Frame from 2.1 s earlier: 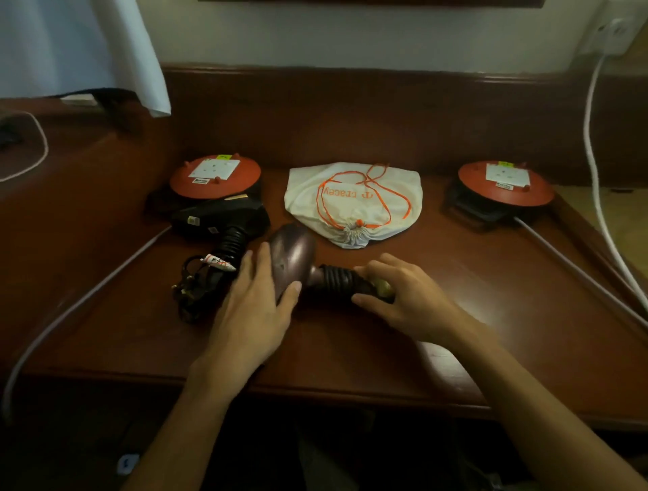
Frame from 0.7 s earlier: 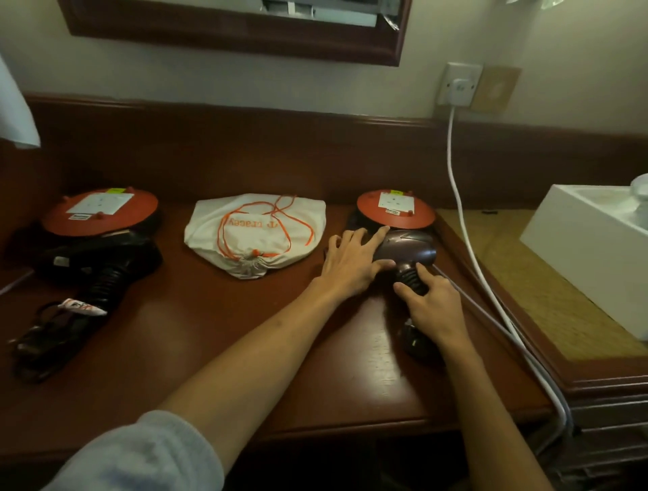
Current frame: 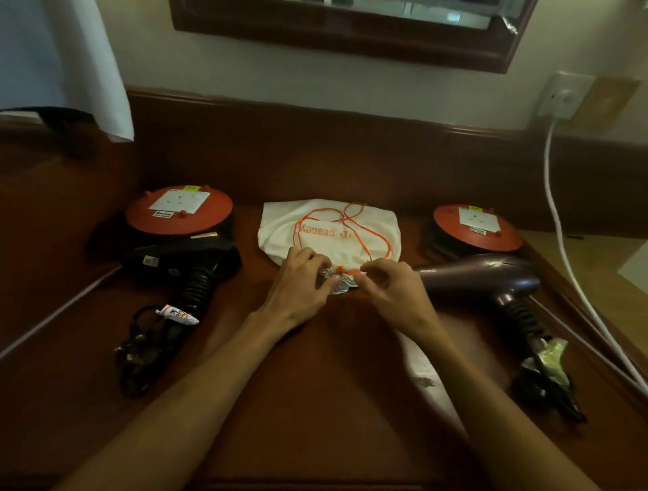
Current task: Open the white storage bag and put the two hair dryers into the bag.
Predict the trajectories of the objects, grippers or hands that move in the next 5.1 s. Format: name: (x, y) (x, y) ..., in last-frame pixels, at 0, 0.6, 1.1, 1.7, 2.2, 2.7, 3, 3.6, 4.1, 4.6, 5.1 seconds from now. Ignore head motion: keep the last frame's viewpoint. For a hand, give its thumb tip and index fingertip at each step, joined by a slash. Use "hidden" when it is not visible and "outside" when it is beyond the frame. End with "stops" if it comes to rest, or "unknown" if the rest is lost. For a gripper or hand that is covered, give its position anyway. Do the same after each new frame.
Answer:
left hand: (338, 275)/(329, 264) (329, 264)/(328, 262) (299, 263)/(315, 266) (307, 265)/(315, 260) (299, 266)/(305, 241) (293, 283)/(300, 236) (267, 251)/(278, 247) (281, 259)/(294, 225) (297, 271)/(292, 230) (262, 245)/(262, 220) (244, 252)/(249, 231)
right hand: (355, 275)/(360, 268) (328, 275)/(337, 267) (350, 266)/(355, 260) (351, 266)/(353, 239) (345, 269)/(346, 223) (360, 257)/(347, 228) (359, 250)/(370, 220) (369, 253)/(368, 217) (386, 238)/(392, 217) (408, 242)/(407, 226) (407, 249)/(407, 225)

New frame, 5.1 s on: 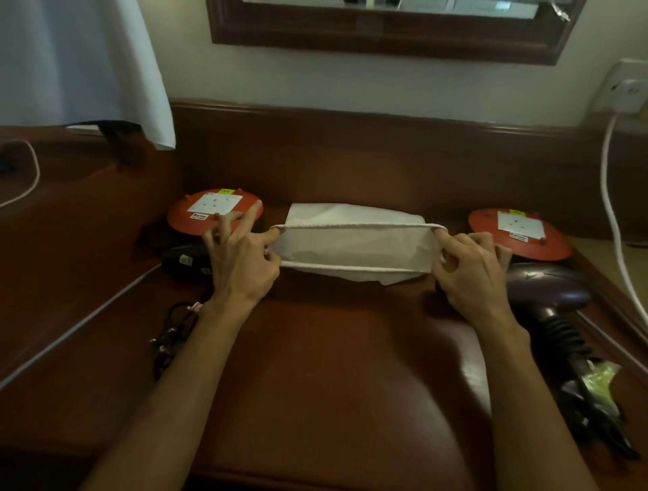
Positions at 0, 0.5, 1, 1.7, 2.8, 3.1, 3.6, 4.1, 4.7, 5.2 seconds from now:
brown hair dryer: (542, 296) (542, 296) (542, 296) (542, 296) (542, 296) (540, 293) (544, 298) (458, 345) (432, 319) (420, 290)
white drawstring storage bag: (355, 241) (342, 251) (345, 274) (352, 298) (346, 279) (346, 279) (344, 280) (351, 278) (362, 286) (386, 319)
left hand: (270, 254)/(275, 233) (252, 255)/(256, 243) (244, 276)/(243, 256) (302, 322)/(315, 318) (337, 318)/(328, 290) (416, 335)/(409, 320) (430, 304)/(421, 299) (450, 280)/(454, 282) (445, 309)/(443, 291) (495, 270)/(491, 255)
right hand: (435, 256)/(437, 230) (429, 275)/(427, 263) (454, 313)/(445, 304) (433, 296)/(427, 306) (393, 310)/(399, 292) (526, 320)/(560, 291) (554, 358)/(578, 313) (538, 479)/(540, 386) (452, 398)/(471, 330) (417, 300)/(414, 289)

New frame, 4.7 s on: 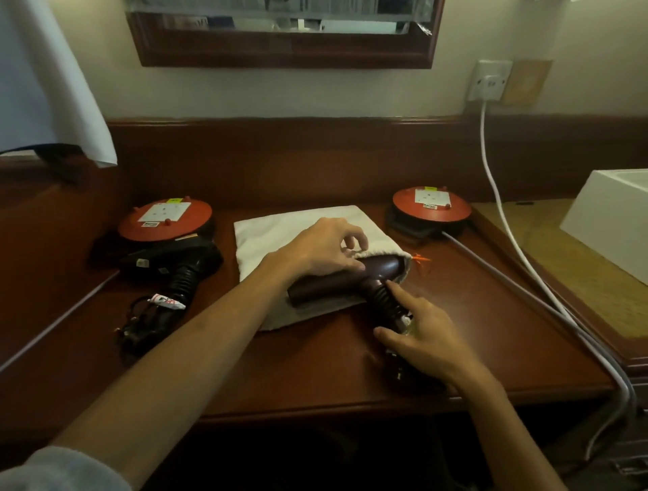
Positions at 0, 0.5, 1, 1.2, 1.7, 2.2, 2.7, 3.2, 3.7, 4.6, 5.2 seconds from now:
brown hair dryer: (364, 277) (352, 256) (356, 248) (359, 249) (363, 262) hidden hidden hidden hidden hidden hidden
white drawstring storage bag: (302, 258) (320, 277) (318, 271) (324, 269) (320, 268) (324, 274) (307, 263) (306, 256) (303, 257) (302, 255) (295, 268)
left hand: (367, 263)/(364, 251) (391, 223)/(389, 214) (380, 206)/(385, 199) (389, 209)/(393, 203) (385, 233)/(381, 231) (298, 262)/(287, 243) (293, 260)/(286, 238) (292, 254)/(284, 235) (308, 280)/(294, 246) (279, 263)/(261, 240) (268, 317)/(261, 297)
right hand: (376, 326)/(387, 274) (345, 259)/(342, 252) (371, 322)/(366, 270) (373, 291)/(374, 260) (368, 267)/(378, 271) (346, 219)/(341, 211) (323, 266)/(327, 247) (328, 228)/(324, 224) (329, 260)/(346, 234) (335, 272)/(353, 239) (320, 294)/(334, 266)

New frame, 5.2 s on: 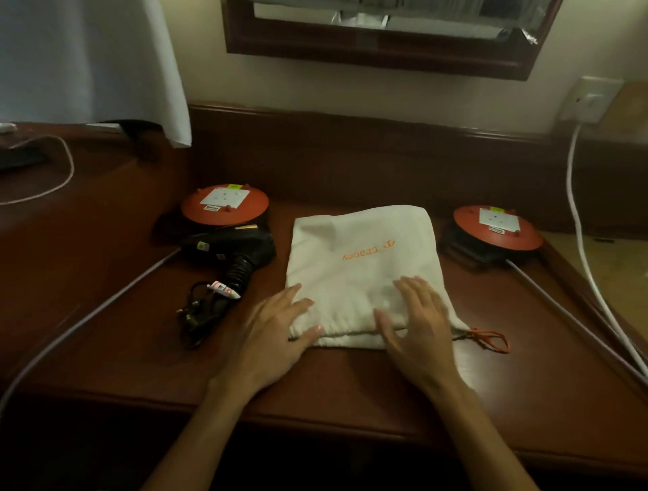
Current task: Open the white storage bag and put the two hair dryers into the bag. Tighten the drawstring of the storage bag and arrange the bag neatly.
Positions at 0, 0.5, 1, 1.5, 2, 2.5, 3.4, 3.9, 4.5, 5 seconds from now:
black hair dryer: (238, 268) (236, 267) (269, 274) (343, 256) (414, 270) (430, 290) (361, 298) (394, 281) hidden hidden
white drawstring storage bag: (364, 275) (364, 275) (364, 275) (364, 275) (365, 290) (361, 294) (391, 271) (398, 272) (372, 260) (364, 252)
left hand: (321, 324)/(313, 300) (236, 309)/(217, 274) (264, 318)/(254, 284) (357, 320)/(337, 270) (353, 325)/(341, 314) (346, 259)/(340, 258) (349, 245)/(348, 238) (378, 248)/(371, 244) (360, 291)/(360, 278) (272, 287)/(274, 291)
right hand: (377, 309)/(394, 281) (278, 294)/(281, 287) (287, 270)/(275, 277) (339, 264)/(330, 260) (434, 276)/(402, 275) (457, 322)/(437, 279) (375, 339)/(379, 290) (339, 283)/(350, 265) (434, 320)/(451, 296) (461, 309)/(459, 316)

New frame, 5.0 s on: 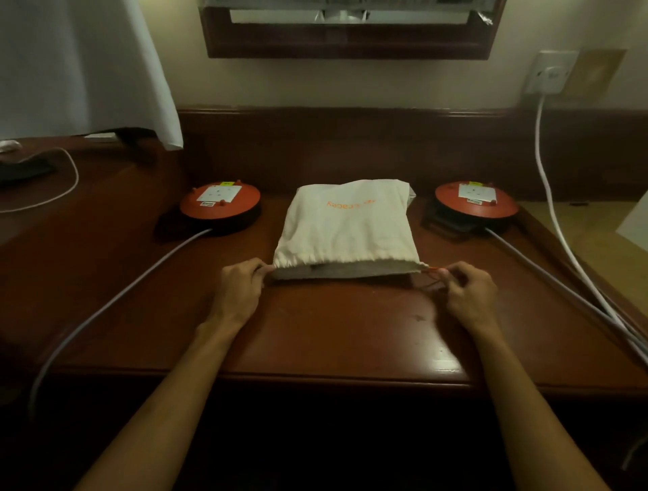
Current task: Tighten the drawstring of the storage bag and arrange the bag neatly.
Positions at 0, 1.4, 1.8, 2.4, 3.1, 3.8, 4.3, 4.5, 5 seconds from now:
white drawstring storage bag: (348, 228) (343, 228) (344, 226) (348, 224) (351, 225) (355, 226) (353, 234) (354, 229) (350, 241)
left hand: (268, 267)/(270, 271) (249, 267)/(253, 274) (251, 273)/(248, 248) (281, 260)/(281, 254) (287, 264)/(286, 252) (307, 264)/(302, 275) (322, 248)/(305, 262) (319, 210)/(294, 207) (352, 155)/(332, 152)
right hand: (441, 272)/(440, 279) (436, 276)/(436, 280) (439, 285)/(445, 260) (406, 263)/(403, 277) (413, 266)/(418, 242) (383, 265)/(386, 276) (410, 262)/(412, 253) (446, 210)/(444, 194) (371, 169)/(378, 170)

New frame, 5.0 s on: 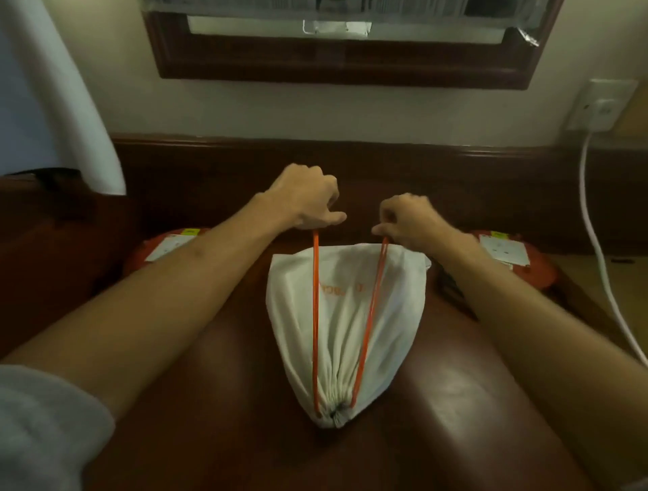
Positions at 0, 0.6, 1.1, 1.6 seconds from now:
white drawstring storage bag: (345, 319) (346, 326) (346, 311) (334, 280)
left hand: (349, 211)/(323, 207) (331, 271)/(319, 255) (292, 244)/(282, 232) (297, 263)/(295, 242)
right hand: (373, 228)/(383, 229) (362, 288)/(375, 258) (386, 286)/(394, 266) (356, 278)/(372, 252)

